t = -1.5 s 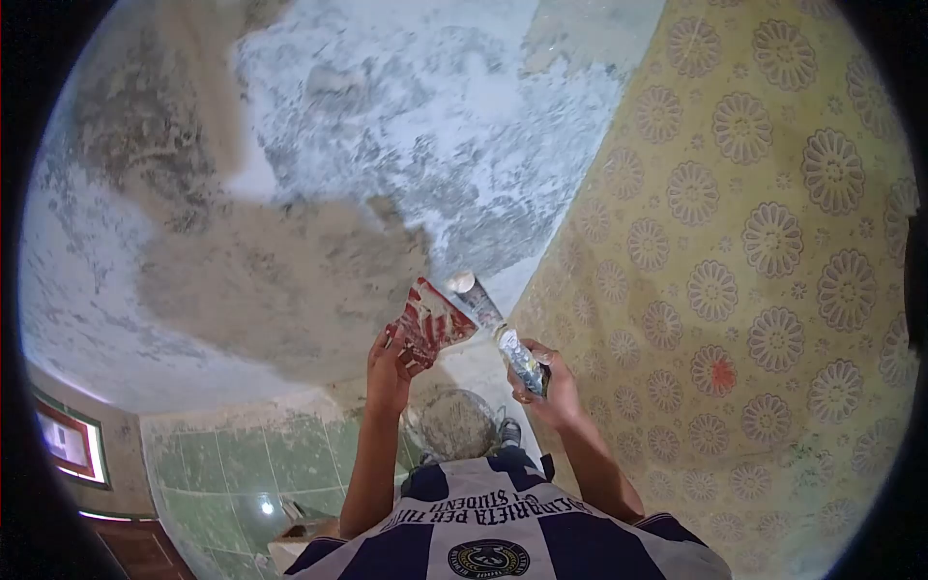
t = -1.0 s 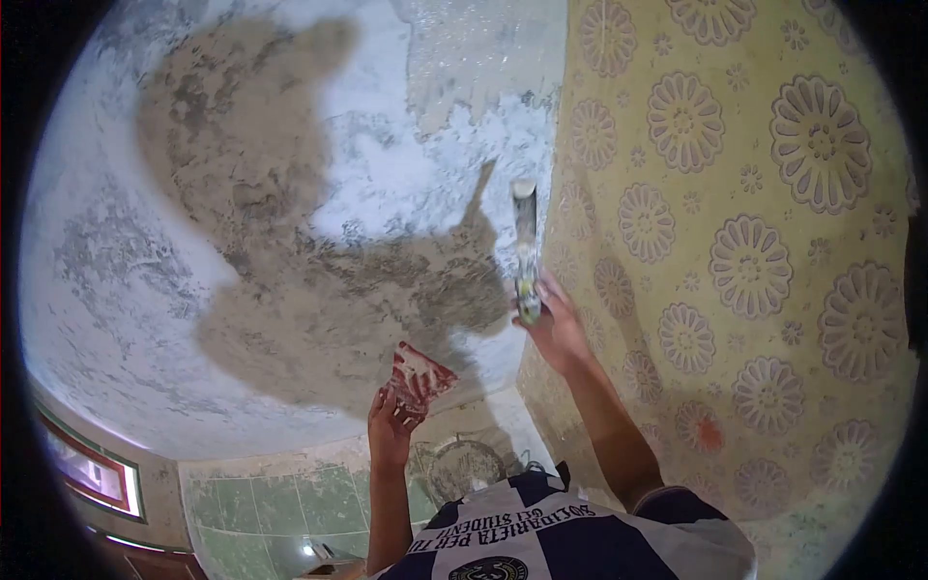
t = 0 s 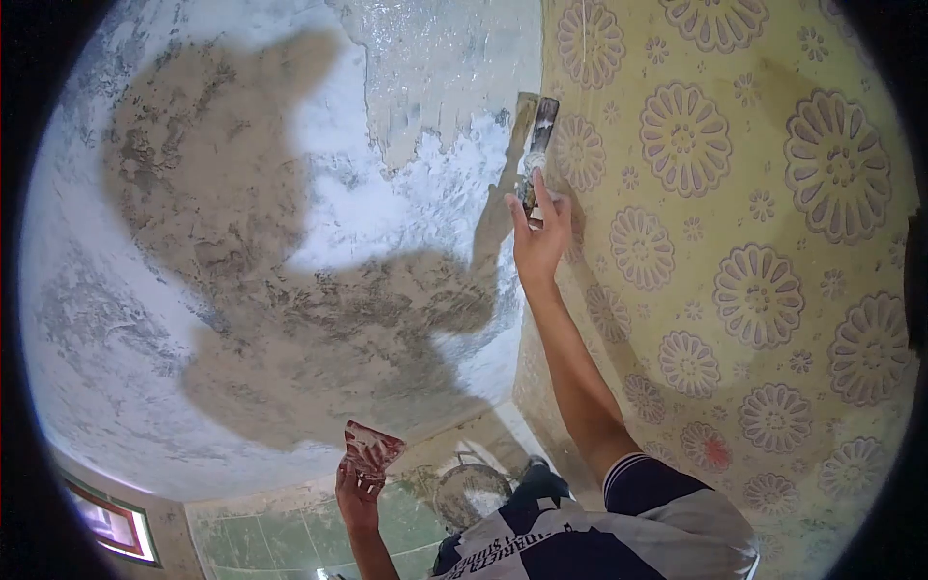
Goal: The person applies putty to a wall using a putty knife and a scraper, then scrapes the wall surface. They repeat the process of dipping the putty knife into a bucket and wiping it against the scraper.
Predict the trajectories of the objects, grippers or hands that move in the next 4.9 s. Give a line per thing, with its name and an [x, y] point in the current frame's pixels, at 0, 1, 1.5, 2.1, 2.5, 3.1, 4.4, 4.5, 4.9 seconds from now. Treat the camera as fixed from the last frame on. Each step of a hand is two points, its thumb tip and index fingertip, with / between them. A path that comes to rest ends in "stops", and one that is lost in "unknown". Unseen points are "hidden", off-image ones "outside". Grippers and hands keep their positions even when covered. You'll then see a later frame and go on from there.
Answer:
red plastic scraper: [370, 449] [397, 422] [399, 420] [393, 422] [386, 425] [386, 424] [393, 415] [395, 415] [382, 400]
narrow metal putty knife: [535, 157] [522, 203] [522, 160] [515, 161] [526, 192] [529, 194] [527, 223] [523, 225] [446, 363]
left hand: [348, 465]/[350, 454] [377, 441]/[377, 429] [378, 437]/[379, 425] [371, 441]/[374, 427] [363, 442]/[367, 428] [365, 442]/[366, 428] [371, 433]/[374, 420] [370, 428]/[373, 417] [346, 394]/[360, 381]
right hand: [511, 200]/[535, 171] [513, 236]/[532, 206] [509, 203]/[528, 170] [501, 203]/[519, 170] [507, 230]/[528, 200] [511, 233]/[531, 204] [513, 258]/[531, 232] [512, 265]/[530, 237] [472, 377]/[443, 376]

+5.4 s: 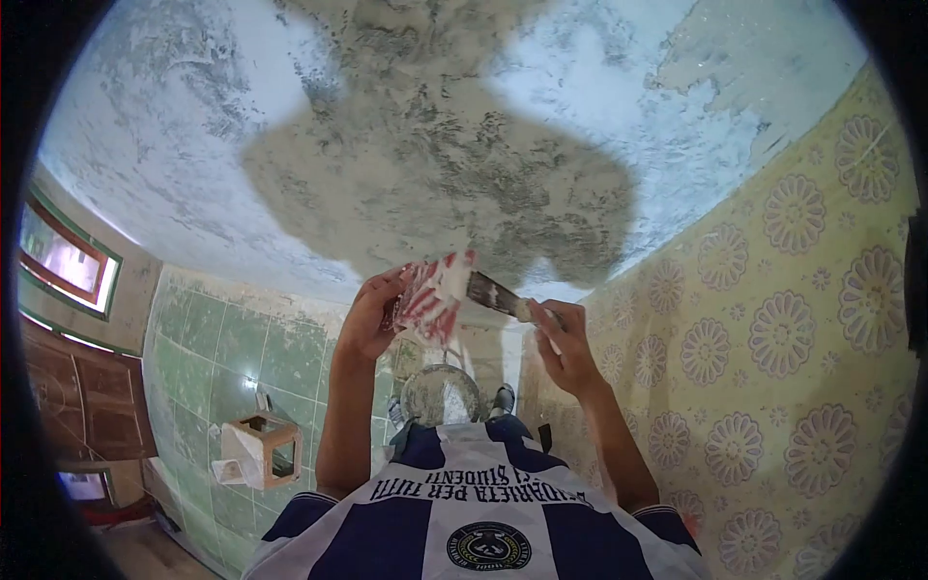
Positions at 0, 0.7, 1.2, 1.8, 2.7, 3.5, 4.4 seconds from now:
red plastic scraper: [432, 296] [444, 268] [446, 284] [451, 287] [451, 294] [447, 299] [450, 302]
narrow metal putty knife: [522, 309] [504, 303] [686, 230] [750, 168] [735, 186] [779, 169] [780, 166]
left hand: [407, 274]/[426, 268] [418, 272]/[423, 264] [412, 282]/[418, 279] [417, 283]/[423, 282] [417, 290]/[423, 290] [414, 295]/[420, 295] [416, 298]/[422, 297]
right hand: [538, 335]/[531, 305] [534, 330]/[512, 316] [684, 273]/[672, 239] [716, 186]/[746, 181] [705, 209]/[734, 201] [743, 190]/[773, 182] [747, 184]/[774, 181]

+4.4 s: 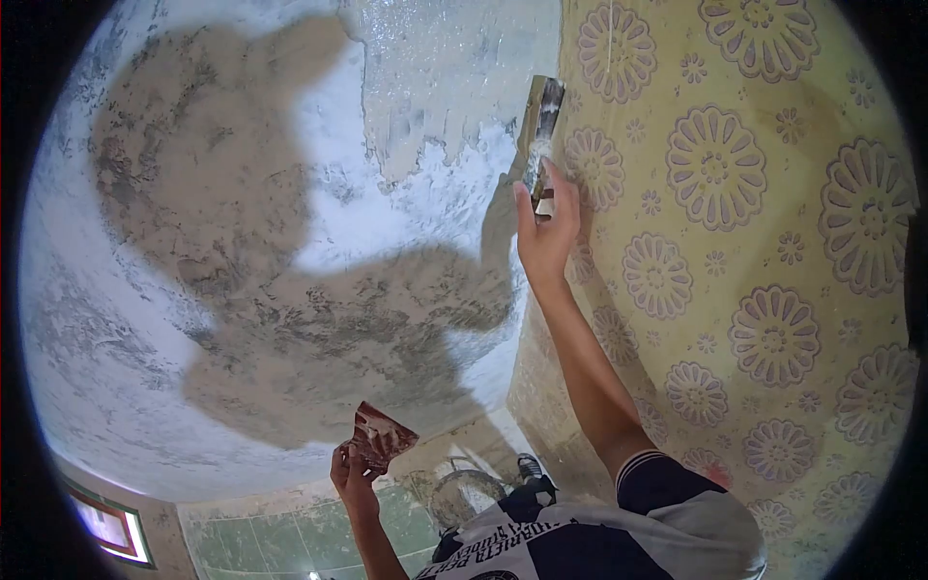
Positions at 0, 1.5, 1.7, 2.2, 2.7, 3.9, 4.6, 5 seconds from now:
red plastic scraper: [380, 436] [383, 436] [381, 437] [381, 437] [369, 426] [347, 409] [377, 424] [382, 427]
narrow metal putty knife: [542, 145] [526, 142] [518, 200] [529, 165] [441, 382] [425, 419] [493, 291] [536, 186]
left hand: [352, 447]/[358, 444] [353, 446]/[360, 444] [354, 449]/[360, 446] [353, 447]/[359, 445] [340, 432]/[348, 430] [328, 423]/[328, 416] [348, 433]/[354, 429] [354, 438]/[358, 434]
right hand: [524, 188]/[546, 163] [516, 189]/[536, 161] [510, 238]/[527, 214] [515, 207]/[538, 181] [458, 422]/[448, 393] [458, 426]/[439, 421] [500, 336]/[499, 306] [515, 234]/[540, 202]

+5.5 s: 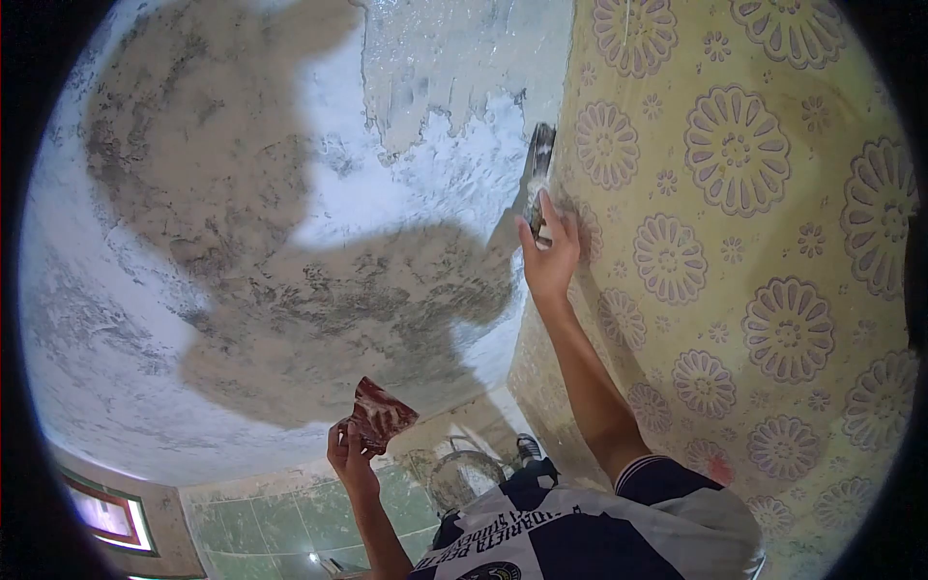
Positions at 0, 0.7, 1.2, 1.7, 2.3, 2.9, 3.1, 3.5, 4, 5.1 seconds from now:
red plastic scraper: [380, 413] [378, 416] [381, 413] [379, 418] [377, 420] [378, 420] [374, 422] [383, 418] [376, 417] [319, 415]
narrow metal putty knife: [536, 183] [535, 181] [546, 153] [537, 213] [519, 229] [517, 216] [527, 233] [531, 187] [455, 372] [399, 434]
left hand: [350, 426]/[356, 422] [350, 427]/[355, 423] [352, 425]/[357, 421] [350, 428]/[355, 424] [348, 430]/[352, 426] [349, 430]/[353, 426] [347, 431]/[352, 427] [355, 429]/[359, 425] [343, 422]/[348, 419] [308, 440]/[308, 434]
right hand: [523, 222]/[545, 192] [521, 219]/[543, 191] [525, 194]/[552, 167] [521, 245]/[543, 220] [507, 261]/[528, 234] [507, 248]/[528, 222] [512, 269]/[532, 243] [516, 221]/[541, 195] [483, 392]/[460, 373] [424, 432]/[411, 440]

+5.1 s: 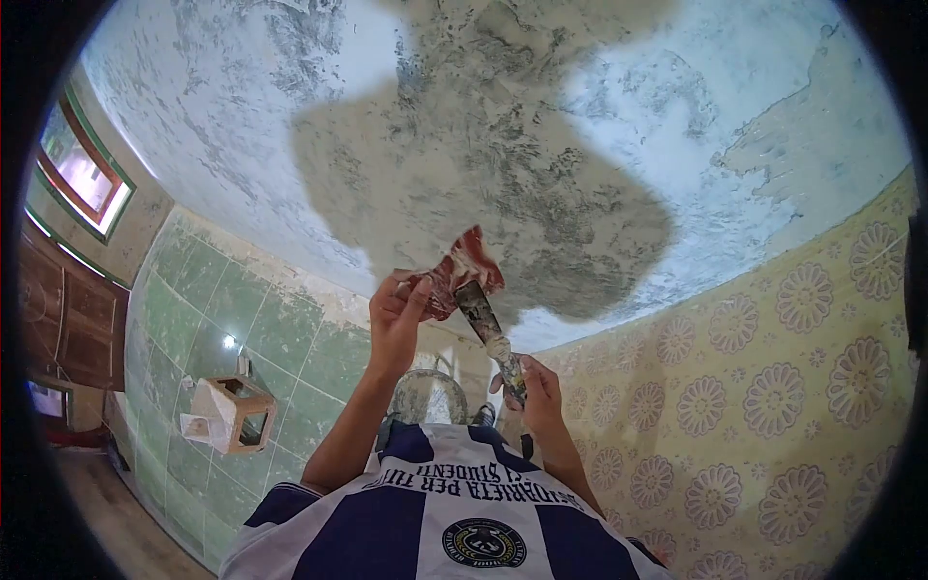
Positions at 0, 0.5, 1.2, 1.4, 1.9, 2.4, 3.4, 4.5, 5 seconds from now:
red plastic scraper: [458, 271] [440, 276] [450, 277] [450, 283] [448, 281] [469, 298] [451, 275] [452, 274] [461, 289]
narrow metal putty knife: [497, 345] [522, 346] [522, 347] [517, 350] [528, 351] [510, 344] [506, 358] [501, 357] [507, 339]
left hand: [424, 283]/[427, 277] [407, 288]/[409, 283] [414, 292]/[415, 285] [411, 294]/[413, 287] [416, 289]/[420, 283] [443, 302]/[446, 292] [412, 279]/[418, 274] [412, 285]/[425, 271] [428, 301]/[441, 285]
right hand: [525, 362]/[500, 357] [551, 364]/[522, 361] [554, 366]/[522, 360] [545, 367]/[520, 365] [557, 368]/[528, 362] [537, 359]/[513, 356] [532, 373]/[511, 368] [530, 370]/[508, 367] [536, 354]/[512, 352]

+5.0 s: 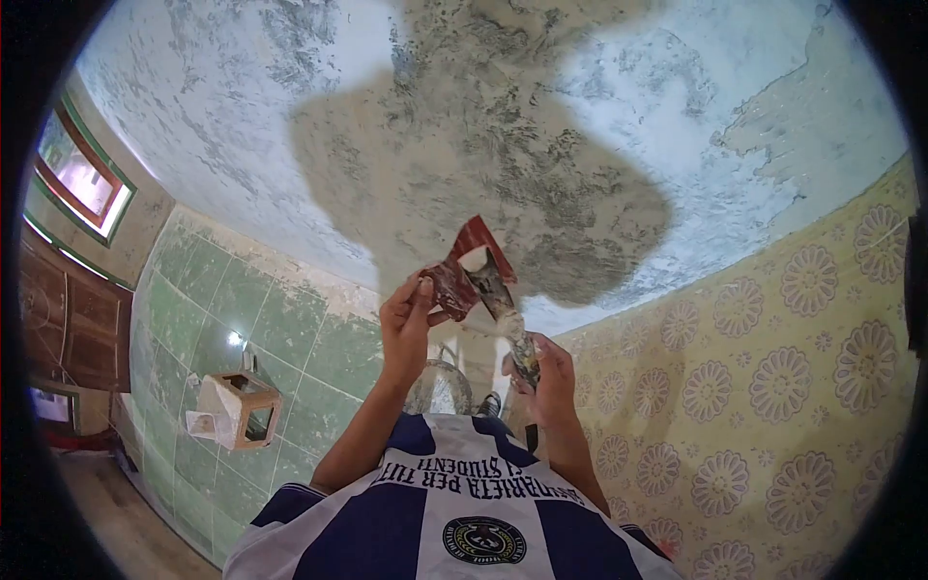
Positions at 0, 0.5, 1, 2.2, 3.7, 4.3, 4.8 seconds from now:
red plastic scraper: [461, 273] [500, 275] [493, 287] [484, 288] [490, 300] [484, 297] [473, 275]
narrow metal putty knife: [509, 323] [511, 319] [530, 316] [534, 323] [555, 310] [545, 313] [532, 340]
left hand: [428, 286]/[441, 270] [456, 284]/[469, 277] [456, 284]/[466, 276] [453, 286]/[461, 282] [481, 326]/[485, 303] [473, 320]/[473, 300] [450, 301]/[446, 279]
right hand: [539, 338]/[514, 337] [543, 337]/[517, 335] [559, 335]/[531, 333] [563, 340]/[539, 340] [575, 333]/[549, 335] [566, 333]/[544, 335] [557, 353]/[539, 355]

